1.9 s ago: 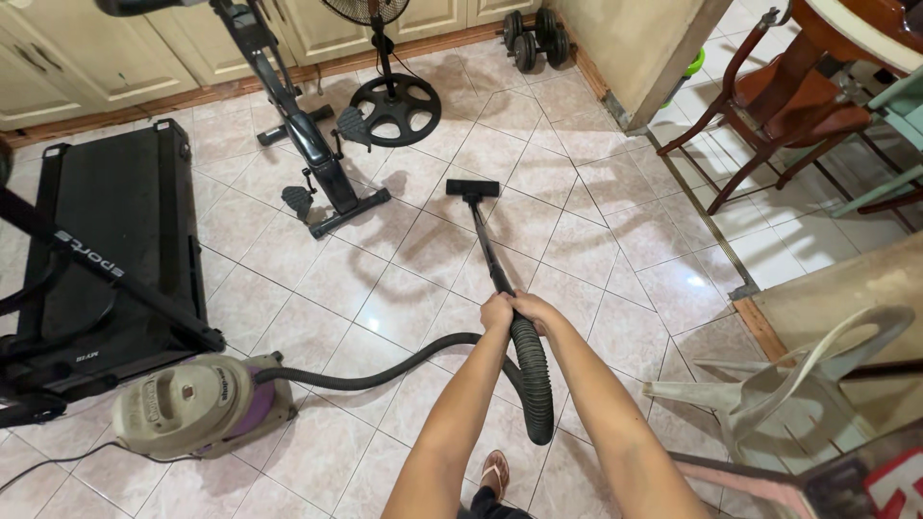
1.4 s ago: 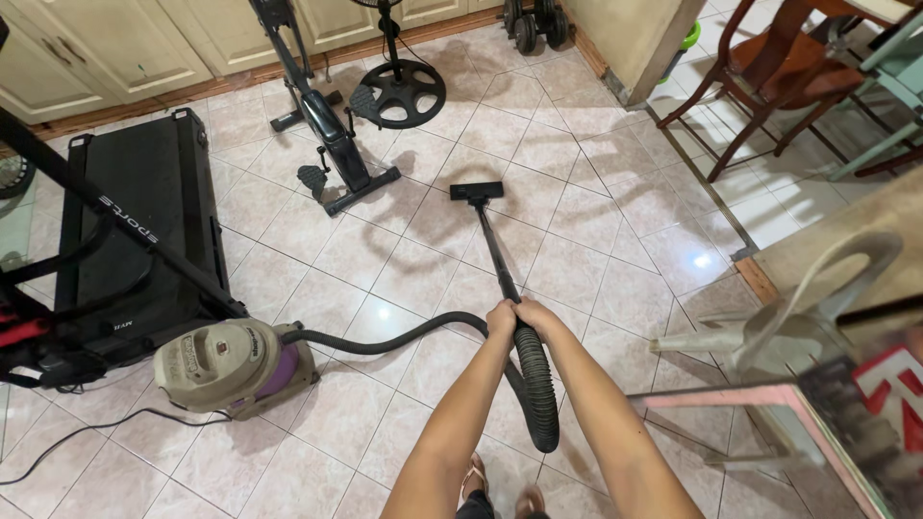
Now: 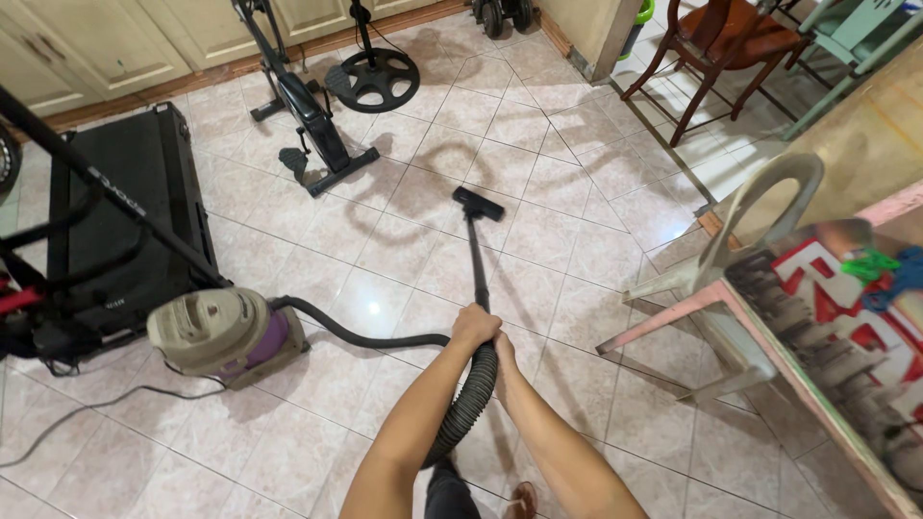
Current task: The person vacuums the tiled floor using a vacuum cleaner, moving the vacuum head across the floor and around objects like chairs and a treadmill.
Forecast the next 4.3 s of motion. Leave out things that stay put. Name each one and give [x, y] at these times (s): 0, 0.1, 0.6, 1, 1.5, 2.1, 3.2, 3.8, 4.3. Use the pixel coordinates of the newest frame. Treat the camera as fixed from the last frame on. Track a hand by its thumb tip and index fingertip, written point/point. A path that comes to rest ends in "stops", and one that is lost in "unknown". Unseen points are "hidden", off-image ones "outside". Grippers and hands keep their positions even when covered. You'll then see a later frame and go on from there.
black vacuum wand with floor head and hose: [480, 285] [482, 262] [519, 202] [546, 180] [520, 230] [469, 299] [532, 236] [600, 209] [648, 245]
left hand: [495, 320]/[483, 318] [489, 299]/[478, 295] [521, 229]/[512, 228] [541, 195]/[539, 203] [509, 247]/[511, 254] [452, 328]/[452, 330] [515, 255]/[513, 255] [588, 219]/[585, 225] [655, 216]/[670, 207]
right hand: [489, 321]/[477, 326] [483, 301]/[470, 306] [517, 237]/[503, 234] [539, 204]/[538, 204] [507, 251]/[517, 254] [456, 325]/[458, 326] [512, 257]/[513, 248] [584, 224]/[586, 222] [616, 284]/[619, 295]

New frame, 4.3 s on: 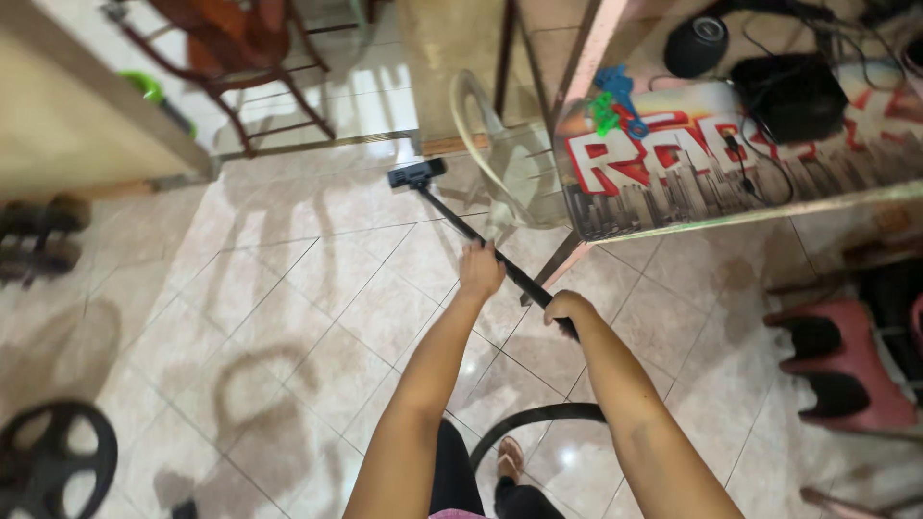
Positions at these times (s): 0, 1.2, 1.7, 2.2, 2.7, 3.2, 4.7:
black vacuum wand with floor head and hose: [519, 278] [488, 276] [445, 291] [428, 306] [401, 307] [410, 322] [506, 383]
white plastic chair: [516, 170] [496, 177] [440, 187] [348, 193] [317, 197] [333, 193] [333, 193]
left hand: [500, 265]/[490, 243] [461, 196]/[459, 190] [397, 199]/[398, 200] [338, 220]/[339, 218] [310, 229]/[311, 200] [397, 332]/[401, 301] [542, 383]/[540, 388]
right hand: [544, 323]/[553, 322] [510, 316]/[513, 312] [472, 322]/[473, 315] [460, 337]/[462, 333] [432, 334]/[435, 328] [437, 342]/[437, 337] [536, 423]/[546, 408]

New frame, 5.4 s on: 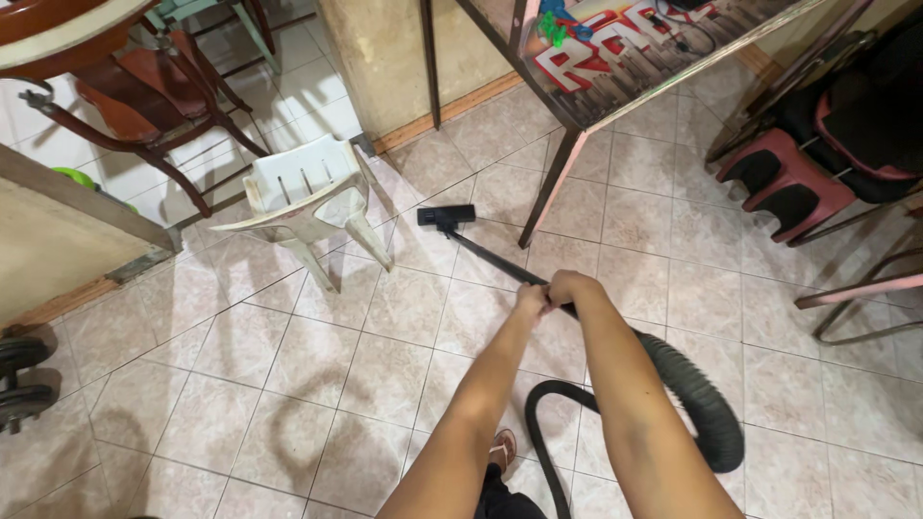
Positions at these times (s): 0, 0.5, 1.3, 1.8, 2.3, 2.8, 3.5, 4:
black vacuum wand with floor head and hose: [529, 280] [481, 289] [453, 222] [449, 206] [496, 213] [526, 246] [636, 329] [734, 390]
left hand: [548, 286]/[543, 284] [487, 281]/[489, 286] [464, 229]/[471, 242] [463, 215]/[463, 213] [509, 220]/[519, 219] [545, 258]/[551, 252] [664, 338]/[657, 337] [763, 401]/[750, 394]
right hand: [550, 310]/[562, 295] [493, 329]/[500, 334] [457, 263]/[460, 250] [453, 235]/[452, 227] [507, 233]/[499, 231] [544, 264]/[537, 268] [663, 346]/[654, 350] [765, 409]/[751, 407]

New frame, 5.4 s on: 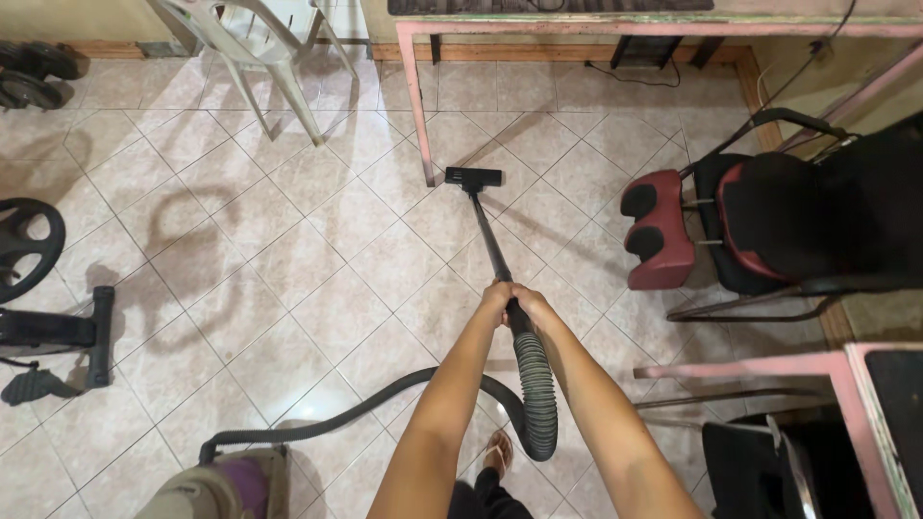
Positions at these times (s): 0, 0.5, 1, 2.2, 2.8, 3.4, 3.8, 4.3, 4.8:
black vacuum wand with floor head and hose: [499, 265] [506, 182] [502, 119] [555, 168] [603, 234] [613, 169] [624, 128] [641, 124] [616, 175]
left hand: [517, 285]/[515, 281] [524, 185]/[516, 194] [512, 120]/[500, 131] [568, 184]/[563, 192] [617, 252]/[608, 266] [626, 181]/[622, 184] [631, 137]/[622, 138] [649, 132]/[645, 135] [622, 190]/[622, 192]
right hand: [510, 286]/[502, 290] [523, 195]/[510, 205] [508, 134]/[498, 138] [563, 190]/[558, 186] [612, 264]/[604, 274] [613, 191]/[608, 190] [624, 144]/[619, 143] [645, 136]/[640, 134] [616, 197]/[613, 192]

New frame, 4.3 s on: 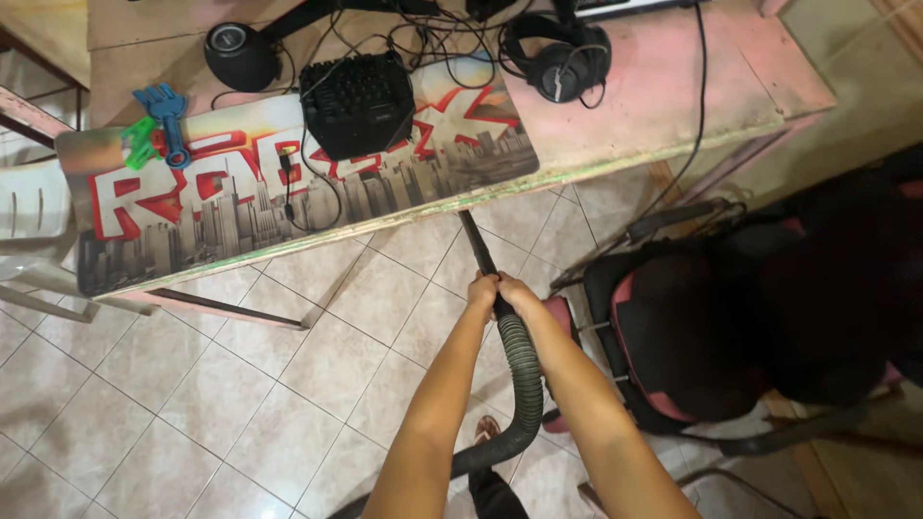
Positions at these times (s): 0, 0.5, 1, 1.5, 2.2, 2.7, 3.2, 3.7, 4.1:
black vacuum wand with floor head and hose: [486, 262] [464, 353] [514, 371] [565, 301] [589, 222] [587, 244] [557, 305] [499, 363] [470, 418]
left hand: [496, 275]/[494, 273] [473, 378]/[476, 371] [515, 404]/[512, 393] [566, 334]/[558, 322] [589, 233]/[589, 228] [585, 258]/[586, 259] [548, 320]/[543, 323] [487, 390]/[482, 388] [458, 443]/[452, 443]
right hand: [492, 279]/[488, 271] [469, 385]/[468, 367] [514, 404]/[511, 390] [566, 326]/[556, 320] [581, 234]/[586, 229] [574, 264]/[590, 257] [544, 312]/[538, 302] [488, 384]/[481, 378] [460, 450]/[452, 439]

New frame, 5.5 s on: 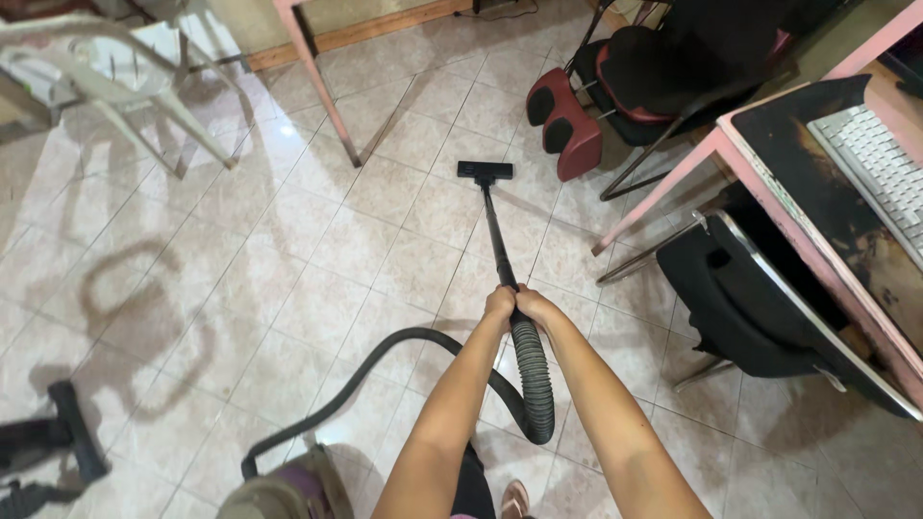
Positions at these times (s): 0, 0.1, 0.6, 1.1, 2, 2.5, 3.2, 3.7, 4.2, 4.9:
black vacuum wand with floor head and hose: [502, 264] [504, 284] [478, 336] [434, 272] [530, 309] [555, 271] [570, 217] [572, 218] [566, 223] [592, 214]
left hand: [513, 290]/[515, 287] [512, 309]/[514, 306] [492, 364]/[501, 355] [439, 290]/[448, 288] [537, 339]/[528, 338] [558, 298]/[548, 297] [573, 241]/[564, 239] [574, 243]/[565, 241] [563, 246]/[558, 247] [600, 236]/[587, 234]
right hand: [510, 293]/[506, 291] [514, 313]/[509, 309] [489, 374]/[496, 357] [441, 297]/[448, 281] [533, 334]/[523, 334] [555, 295]/[543, 298] [568, 242]/[562, 234] [567, 242]/[567, 233] [556, 249]/[569, 243] [589, 236]/[588, 230]

